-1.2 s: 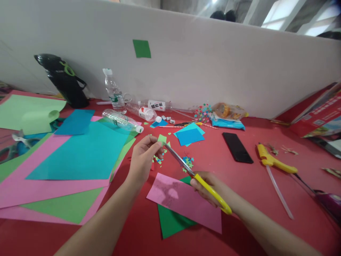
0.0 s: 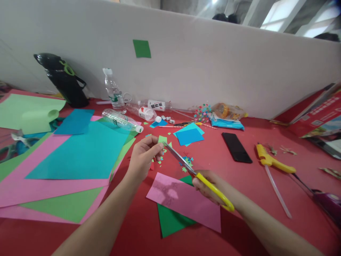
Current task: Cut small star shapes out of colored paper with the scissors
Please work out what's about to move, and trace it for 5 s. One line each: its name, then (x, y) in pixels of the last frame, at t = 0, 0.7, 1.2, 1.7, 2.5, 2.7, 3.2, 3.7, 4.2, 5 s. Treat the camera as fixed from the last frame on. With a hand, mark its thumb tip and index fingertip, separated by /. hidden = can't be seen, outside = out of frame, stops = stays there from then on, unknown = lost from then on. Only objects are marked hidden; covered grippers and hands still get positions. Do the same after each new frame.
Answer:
left hand: (162, 144)/(159, 147) (167, 144)/(163, 151) (168, 145)/(163, 152) (169, 145)/(164, 153) (162, 143)/(159, 148) (164, 143)/(164, 150) (161, 142)/(160, 144) (162, 143)/(162, 146) (163, 142)/(163, 147) (163, 142)/(164, 149)
right hand: (188, 181)/(197, 189) (186, 182)/(191, 194) (186, 182)/(191, 192) (188, 183)/(193, 192) (189, 183)/(195, 191) (188, 182)/(195, 191) (186, 183)/(191, 191) (186, 184)/(193, 192) (186, 183)/(194, 191) (188, 181)/(195, 190)

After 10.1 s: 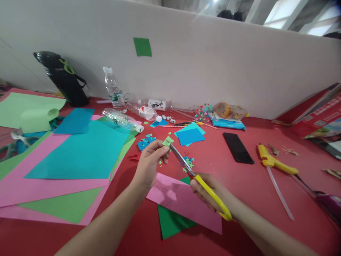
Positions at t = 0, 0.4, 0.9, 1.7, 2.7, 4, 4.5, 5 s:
left hand: (168, 147)/(165, 153) (167, 147)/(163, 152) (165, 144)/(165, 149) (164, 141)/(164, 144) (163, 144)/(161, 147) (163, 146)/(163, 147) (163, 146)/(163, 148) (165, 142)/(164, 147)

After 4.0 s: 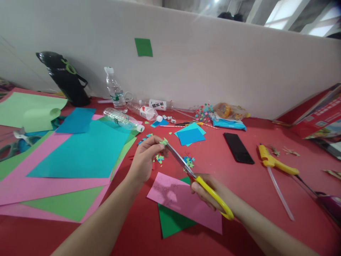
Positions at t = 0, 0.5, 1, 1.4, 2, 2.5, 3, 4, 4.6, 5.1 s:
yellow-handled scissors: (198, 179) (199, 179) (198, 178) (198, 178) (199, 179) (198, 178) (198, 178) (198, 178) (198, 179) (200, 171)
right hand: (187, 186)/(195, 193) (190, 188)/(196, 193) (189, 188)/(197, 191) (189, 186)/(195, 191) (190, 187)/(196, 192) (190, 186)/(195, 192) (189, 184)/(193, 193) (188, 183)/(195, 193) (189, 183)/(194, 193) (190, 173)/(199, 185)

